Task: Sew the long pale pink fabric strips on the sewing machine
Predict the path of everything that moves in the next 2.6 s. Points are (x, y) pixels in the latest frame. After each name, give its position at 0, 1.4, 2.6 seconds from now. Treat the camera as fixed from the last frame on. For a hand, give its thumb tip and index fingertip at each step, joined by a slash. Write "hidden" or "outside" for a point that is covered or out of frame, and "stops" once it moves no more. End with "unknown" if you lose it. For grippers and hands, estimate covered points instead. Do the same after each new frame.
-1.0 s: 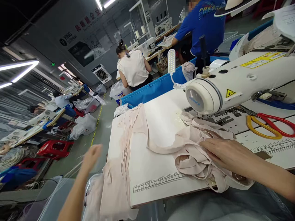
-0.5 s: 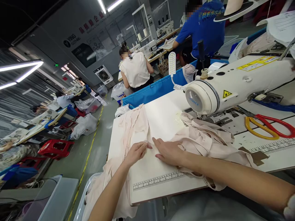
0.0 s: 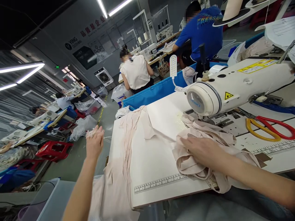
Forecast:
tangled pile of pale pink fabric strips: (205, 147) (206, 147) (198, 151)
long pale pink fabric strip: (150, 132) (153, 155) hidden
left hand: (99, 133)/(101, 134) (135, 148)/(138, 160) (168, 153)/(165, 150)
right hand: (197, 147)/(184, 144) (164, 164)/(160, 166) (216, 146)/(198, 141)

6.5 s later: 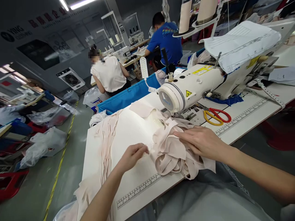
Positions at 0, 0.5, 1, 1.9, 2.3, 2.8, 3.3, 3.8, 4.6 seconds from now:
tangled pile of pale pink fabric strips: (175, 147) (175, 145) (174, 146) (174, 145) (178, 140) (179, 143) (177, 143) (179, 144) (180, 141)
left hand: (147, 146)/(148, 153) (119, 151)/(116, 157) (53, 177)/(57, 184) (146, 153)/(143, 163) (158, 145)/(150, 153) (153, 143)/(146, 151) (144, 164)/(130, 170) (154, 152)/(149, 159) (161, 154)/(159, 159)
right hand: (185, 138)/(174, 134) (187, 144)/(173, 142) (184, 142)/(172, 140) (181, 147)/(170, 146) (165, 159)/(169, 159) (163, 144)/(166, 150) (165, 143)/(167, 148) (165, 143)/(168, 149) (170, 152)/(169, 155)

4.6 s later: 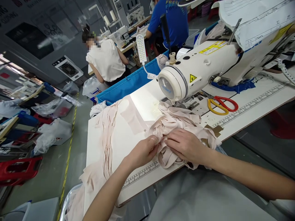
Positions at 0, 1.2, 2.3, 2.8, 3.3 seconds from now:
tangled pile of pale pink fabric strips: (180, 132) hidden (185, 135) stops
long pale pink fabric strip: hidden (130, 142) (122, 136) (129, 145) (132, 144)
left hand: (159, 145)/(157, 150) (68, 159)/(75, 159) (90, 130)/(101, 132) (117, 151)/(111, 159) (111, 140)/(105, 149)

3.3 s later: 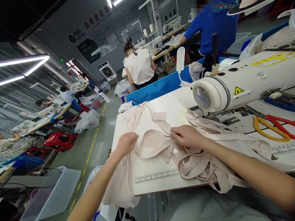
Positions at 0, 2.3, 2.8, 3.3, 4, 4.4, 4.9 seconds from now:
long pale pink fabric strip: (154, 144) hidden (161, 141) (165, 141) (164, 146) (161, 145) (151, 127)

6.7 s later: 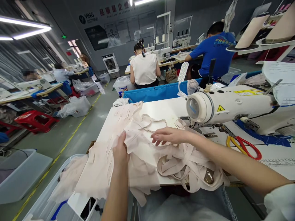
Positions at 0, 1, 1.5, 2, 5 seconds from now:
bunch of sheer pale pink fabric pieces: (136, 157) (135, 160) (122, 182) (108, 208) (122, 182)
long pale pink fabric strip: hidden (150, 136) (147, 128) (148, 128) hidden
left hand: (124, 132)/(125, 131) (131, 138)/(134, 146) unknown
right hand: (153, 137)/(152, 141) (140, 125)/(144, 131) (152, 94)/(151, 98) (161, 158)/(163, 157) (145, 125)/(147, 129)

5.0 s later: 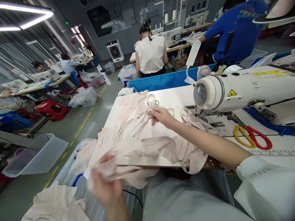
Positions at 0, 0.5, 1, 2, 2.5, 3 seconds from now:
bunch of sheer pale pink fabric pieces: (127, 161) (127, 173) (127, 186) hidden hidden (116, 191)
long pale pink fabric strip: (145, 123) (145, 112) (145, 116) hidden hidden hidden
long pale pink fabric strip: hidden (154, 141) (156, 141) (152, 131) (141, 123) (145, 132)
right hand: (150, 112)/(151, 116) (145, 81)/(146, 83) (170, 160)/(179, 154) (152, 115)/(154, 121) (128, 61)/(127, 64) (179, 148)/(180, 148)

